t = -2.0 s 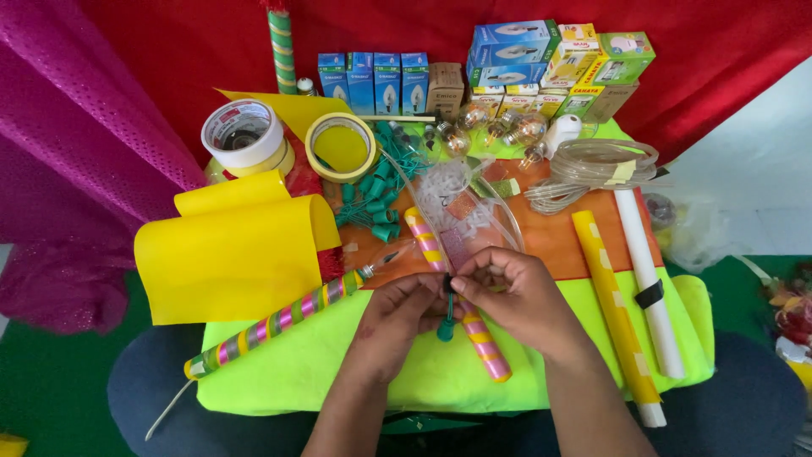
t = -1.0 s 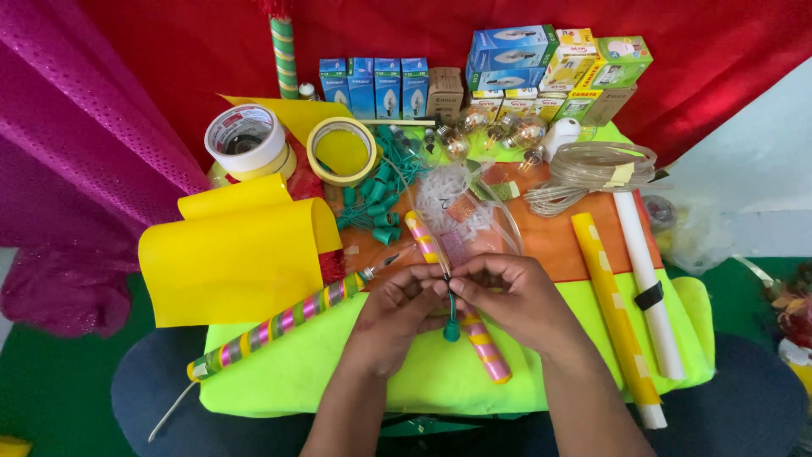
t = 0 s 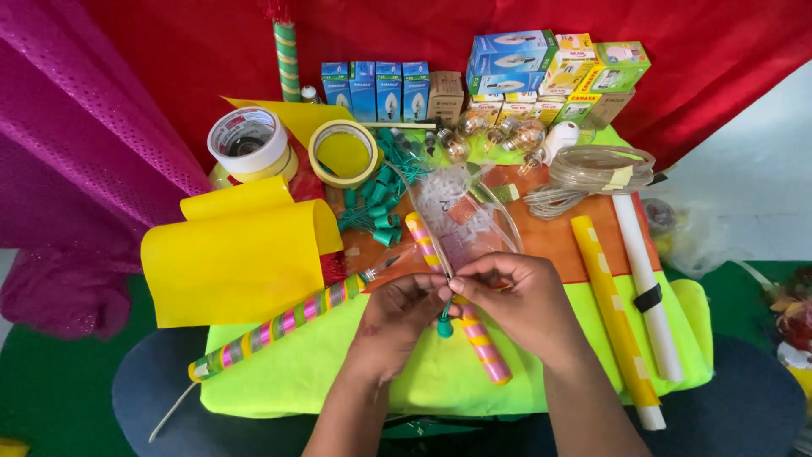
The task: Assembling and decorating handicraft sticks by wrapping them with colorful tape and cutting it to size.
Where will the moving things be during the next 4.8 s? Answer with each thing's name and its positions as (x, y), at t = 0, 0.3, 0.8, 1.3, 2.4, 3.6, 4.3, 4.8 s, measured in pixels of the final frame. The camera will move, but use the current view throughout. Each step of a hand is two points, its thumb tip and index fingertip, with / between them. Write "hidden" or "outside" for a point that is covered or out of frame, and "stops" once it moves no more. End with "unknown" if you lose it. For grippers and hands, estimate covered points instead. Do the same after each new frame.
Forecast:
clear wire with green bulb socket: (449, 286) (448, 283) (451, 275) (449, 275) (431, 268) stops
left hand: (451, 290)/(456, 284) (447, 291)/(458, 288) (453, 296)/(453, 282) (453, 293)/(452, 285) (435, 281)/(433, 275) (444, 285)/(444, 279) (446, 278)/(448, 280) (450, 280)/(453, 275)

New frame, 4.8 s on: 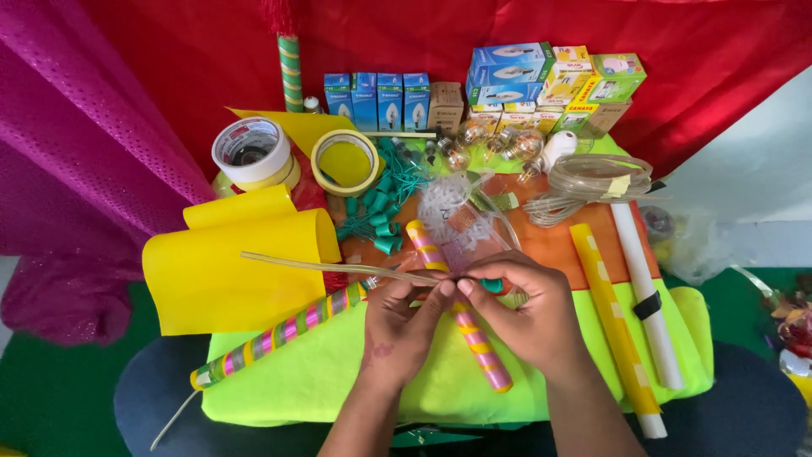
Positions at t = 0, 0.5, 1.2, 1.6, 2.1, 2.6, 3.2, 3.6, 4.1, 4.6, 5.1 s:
left hand: (451, 286)/(453, 281) (465, 305)/(461, 286) (456, 294)/(460, 283) (461, 299)/(453, 285) (452, 289)/(447, 281) (451, 289)/(444, 276) (458, 293)/(456, 285) stops
right hand: (463, 286)/(467, 279) (470, 294)/(470, 284) (470, 286)/(475, 292) (469, 288)/(474, 290) (472, 298)/(479, 272) (464, 292)/(463, 276) (468, 296)/(468, 282) (468, 297)/(464, 294) (463, 300)/(469, 297) (470, 299)/(462, 291) (471, 299)/(473, 286)

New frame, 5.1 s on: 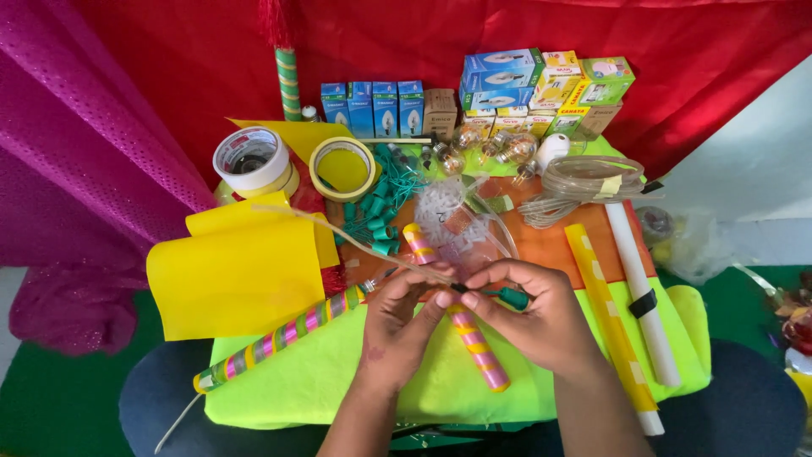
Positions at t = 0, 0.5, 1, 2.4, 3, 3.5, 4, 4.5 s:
clear wire with green bulb socket: (435, 277) (430, 280) (430, 284) (432, 289) stops

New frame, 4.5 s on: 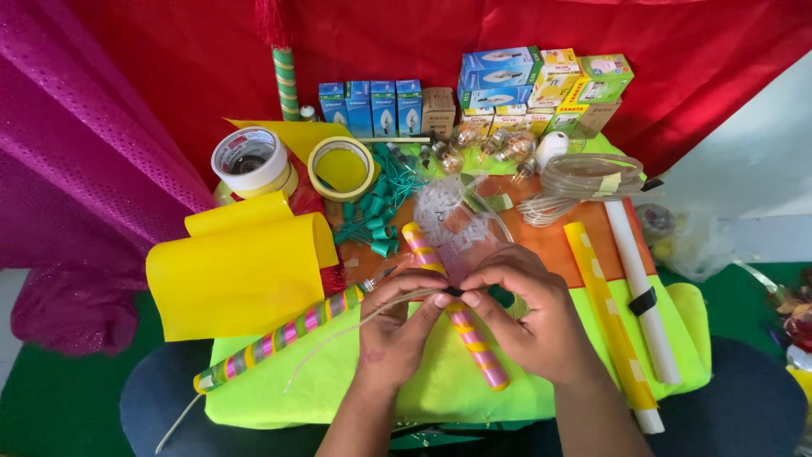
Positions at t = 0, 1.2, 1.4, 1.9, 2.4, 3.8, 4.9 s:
left hand: (450, 297)/(446, 285) (454, 293)/(451, 296) (455, 295)/(452, 288) (446, 292)/(448, 291) (451, 294)/(450, 288) (448, 295)/(446, 285) (431, 301)/(437, 294)
right hand: (466, 294)/(465, 288) (460, 297)/(463, 289) (464, 294)/(469, 291) (454, 299)/(466, 287) (464, 299)/(471, 295) (636, 297)/(639, 274) (651, 294)/(646, 294)

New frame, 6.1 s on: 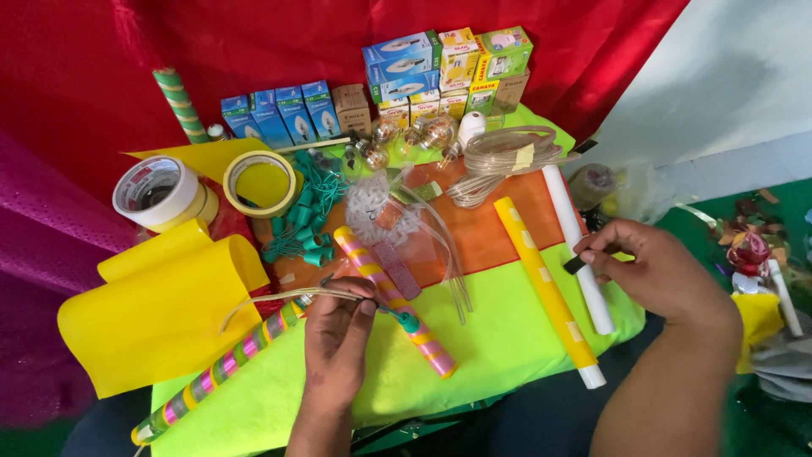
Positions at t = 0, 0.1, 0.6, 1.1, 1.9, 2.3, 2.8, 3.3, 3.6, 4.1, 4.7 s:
clear wire with green bulb socket: (345, 296) (346, 295) (355, 295) (363, 301) (369, 299) (368, 300) (364, 299) stops
strip of black tape: (575, 264) (577, 260) (550, 262) (404, 291) (398, 289) (400, 285) (383, 283) (379, 287) (376, 288) stops
left hand: (367, 304)/(371, 296) (368, 303)/(370, 296) (381, 304)/(373, 288) (391, 308)/(389, 294) (393, 307)/(397, 294) (401, 313)/(389, 297) (394, 310)/(382, 296) (387, 303)/(377, 291) (381, 299)/(376, 290) (389, 301)/(375, 290) (388, 300)/(375, 291)
right hand: (585, 257)/(589, 262) (590, 252)/(595, 259) (568, 254)/(573, 237) (414, 296)/(413, 282) (404, 300)/(401, 277) (402, 303)/(402, 278) (403, 315)/(415, 280) (397, 301)/(398, 287) (393, 299)/(395, 290) (388, 302)/(399, 287) (402, 297)/(394, 280)

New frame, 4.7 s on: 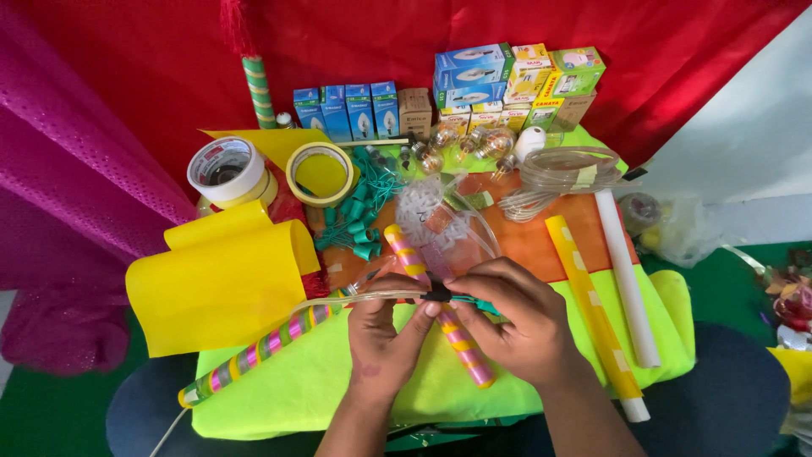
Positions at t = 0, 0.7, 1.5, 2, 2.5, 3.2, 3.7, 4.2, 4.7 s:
clear wire with green bulb socket: (412, 294) (461, 291) (465, 278) (469, 274) (478, 269) (450, 280) (435, 274) stops
strip of black tape: (438, 293) (456, 289) (457, 285) (461, 284) (456, 287) (449, 292) (444, 281) (456, 292) (453, 291)
left hand: (438, 302)/(425, 291) (459, 310)/(450, 287) (456, 293)/(462, 291) (459, 296)/(461, 284) (461, 304)/(473, 286) (448, 289)/(454, 283) (436, 282)/(430, 284) (435, 286)/(433, 278) (431, 279)/(425, 286)
right hand: (458, 300)/(452, 283) (476, 292)/(475, 282) (469, 288)/(474, 282) (468, 288)/(474, 284) (478, 284)/(481, 279) (454, 293)/(461, 285) (444, 294)/(446, 276) (447, 292)/(449, 285) (451, 295)/(445, 273)

